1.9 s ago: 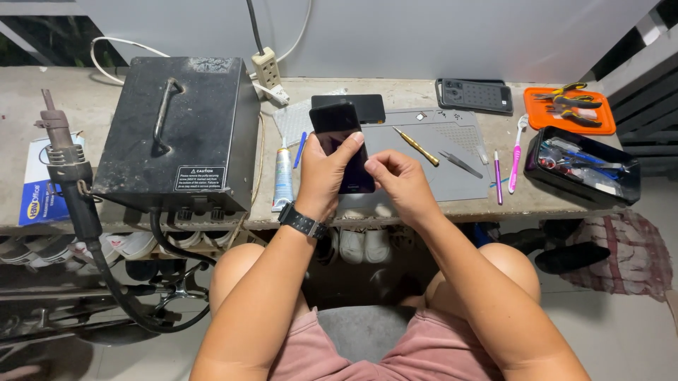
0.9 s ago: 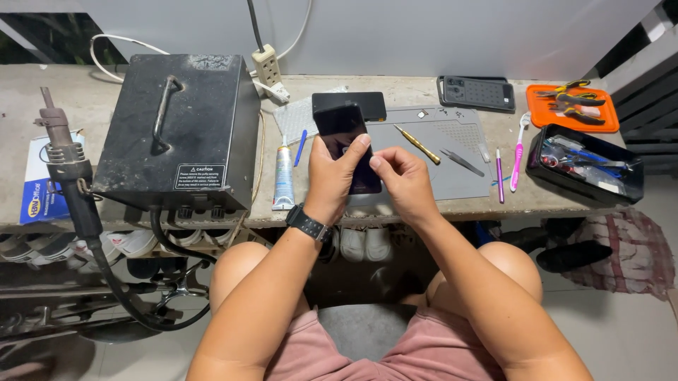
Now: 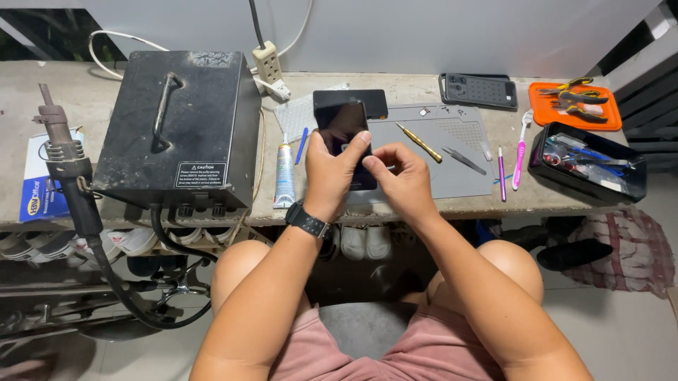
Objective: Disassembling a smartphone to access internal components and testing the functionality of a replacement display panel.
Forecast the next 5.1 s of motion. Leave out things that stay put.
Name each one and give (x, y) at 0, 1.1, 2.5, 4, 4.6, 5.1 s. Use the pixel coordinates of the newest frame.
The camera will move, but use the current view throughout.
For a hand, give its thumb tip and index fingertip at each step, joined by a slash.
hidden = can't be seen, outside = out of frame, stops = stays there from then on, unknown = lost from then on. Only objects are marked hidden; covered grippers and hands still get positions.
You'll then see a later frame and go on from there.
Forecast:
black smartphone: (345, 146) (349, 148) (359, 149) (383, 137) (372, 138) (370, 136)
left hand: (364, 133)/(343, 138) (377, 145)/(345, 140) (365, 131)/(363, 143) (373, 130)/(372, 110) (367, 127)/(358, 116) (366, 125)/(359, 119)
right hand: (367, 158)/(372, 156) (374, 156)/(371, 153) (367, 171)/(371, 151) (402, 141)/(393, 144) (378, 152)/(373, 153) (383, 156)/(381, 157)

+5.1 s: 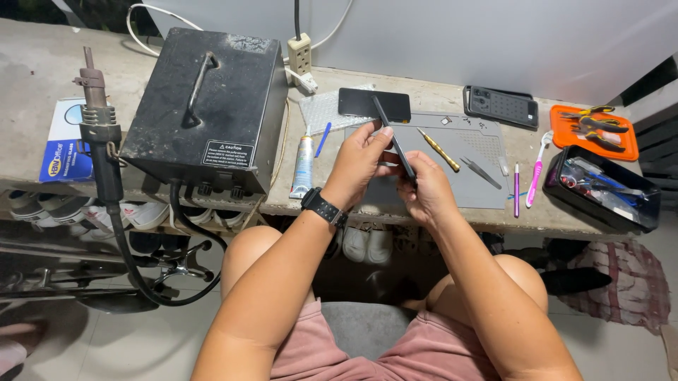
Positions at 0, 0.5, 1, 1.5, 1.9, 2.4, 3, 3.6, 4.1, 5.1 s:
black smartphone: (394, 140) (400, 141) (410, 134) (427, 135) (422, 133) (409, 132) (380, 126) (380, 124) (378, 118) (382, 134)
left hand: (394, 127)/(385, 121) (400, 138)/(385, 117) (404, 142)/(405, 131) (406, 146)/(417, 132) (398, 140)/(409, 125) (386, 134)/(395, 114) (406, 145)/(365, 100) (409, 159)/(378, 95) (406, 153)/(378, 97) (390, 120)/(386, 122)
right hand: (403, 161)/(401, 161) (406, 151)/(401, 154) (427, 139)/(415, 136) (444, 133)/(433, 127) (441, 135)/(431, 131) (431, 138)/(423, 133) (407, 150)/(404, 144) (400, 155)/(399, 150) (400, 158)/(398, 152) (415, 155)/(401, 148)

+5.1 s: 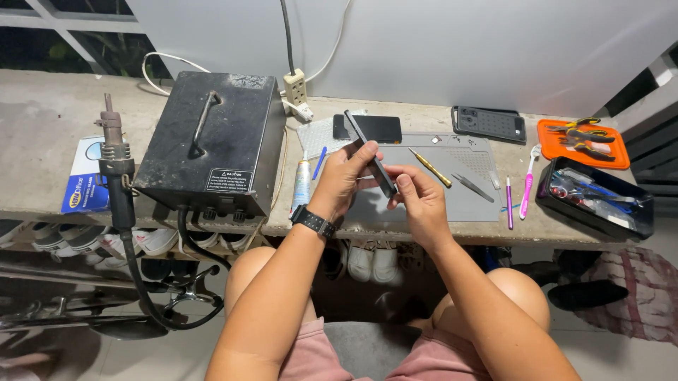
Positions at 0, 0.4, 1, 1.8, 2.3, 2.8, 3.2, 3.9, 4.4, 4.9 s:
black smartphone: (371, 155) (366, 155) (367, 158) (365, 160) (365, 160) (364, 158) (366, 152) (372, 153) (383, 154) (384, 158)
left hand: (377, 142)/(376, 144) (365, 135)/(374, 156) (354, 128)/(369, 159) (342, 126)/(372, 159) (344, 129)/(380, 161) (347, 129)/(375, 156) (384, 148)/(355, 142) (395, 166)/(349, 135) (359, 136)/(371, 129) (359, 140)/(370, 137)
right hand: (402, 173)/(389, 167) (395, 176)/(383, 168) (391, 180)/(382, 170) (390, 180)/(384, 172) (386, 182)/(383, 173) (390, 181)/(386, 172) (395, 174)/(390, 166) (397, 173)/(386, 174) (403, 167)/(394, 162) (404, 164)/(392, 162)

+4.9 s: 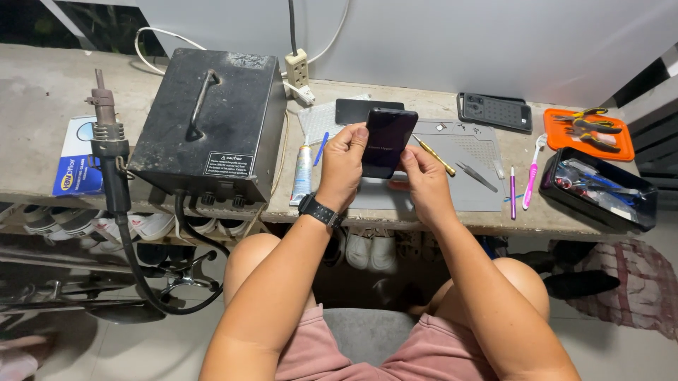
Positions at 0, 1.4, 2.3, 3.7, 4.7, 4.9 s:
black smartphone: (387, 144) (388, 155) stops
left hand: (361, 125)/(372, 121) (367, 132)/(377, 122) (366, 133)/(374, 125) (377, 138)/(380, 131) stops
right hand: (407, 151)/(395, 148) (420, 139)/(415, 128) (416, 138)/(410, 130) (423, 142)/(415, 130) (411, 141)/(407, 134) (410, 141)/(407, 135)

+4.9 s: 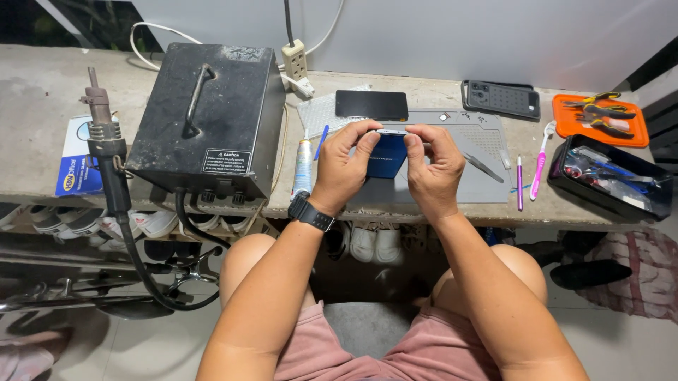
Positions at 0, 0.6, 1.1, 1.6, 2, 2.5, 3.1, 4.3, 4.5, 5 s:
left hand: (374, 131)/(382, 125) (370, 131)/(381, 130) (383, 135)/(382, 129) (379, 130)/(380, 135) (344, 114)/(359, 117) (360, 114)/(360, 114) (381, 122)/(374, 130) (377, 125)/(371, 130) (384, 122)/(369, 135) (349, 105)/(351, 129)

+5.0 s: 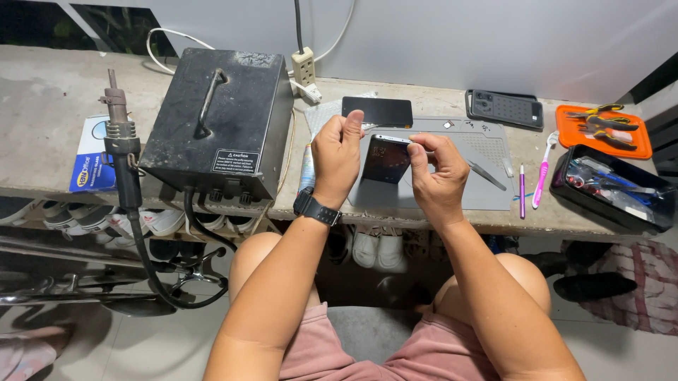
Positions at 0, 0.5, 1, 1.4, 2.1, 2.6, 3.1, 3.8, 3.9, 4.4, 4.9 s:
black smartphone: (387, 159) (389, 158) (390, 157) (402, 156) (403, 172) (401, 171) (399, 164) (387, 154) (384, 152) (371, 143) (381, 149)
left hand: (357, 112)/(358, 135) (383, 127)/(372, 136) (384, 127)/(373, 133) (386, 132)/(397, 131) (375, 136)/(429, 184) (392, 143)/(426, 184) (379, 133)/(422, 169) (356, 121)/(415, 159) (349, 120)/(411, 157) (333, 115)/(404, 143) (350, 115)/(407, 144)
right hand: (415, 143)/(411, 137) (414, 142)/(412, 135) (415, 141)/(412, 135) (443, 128)/(439, 123) (480, 123)/(458, 139) (436, 142)/(434, 134) (423, 158)/(444, 114) (433, 145)/(423, 140) (432, 146)/(424, 142) (418, 159)/(414, 156) (390, 171)/(389, 146)

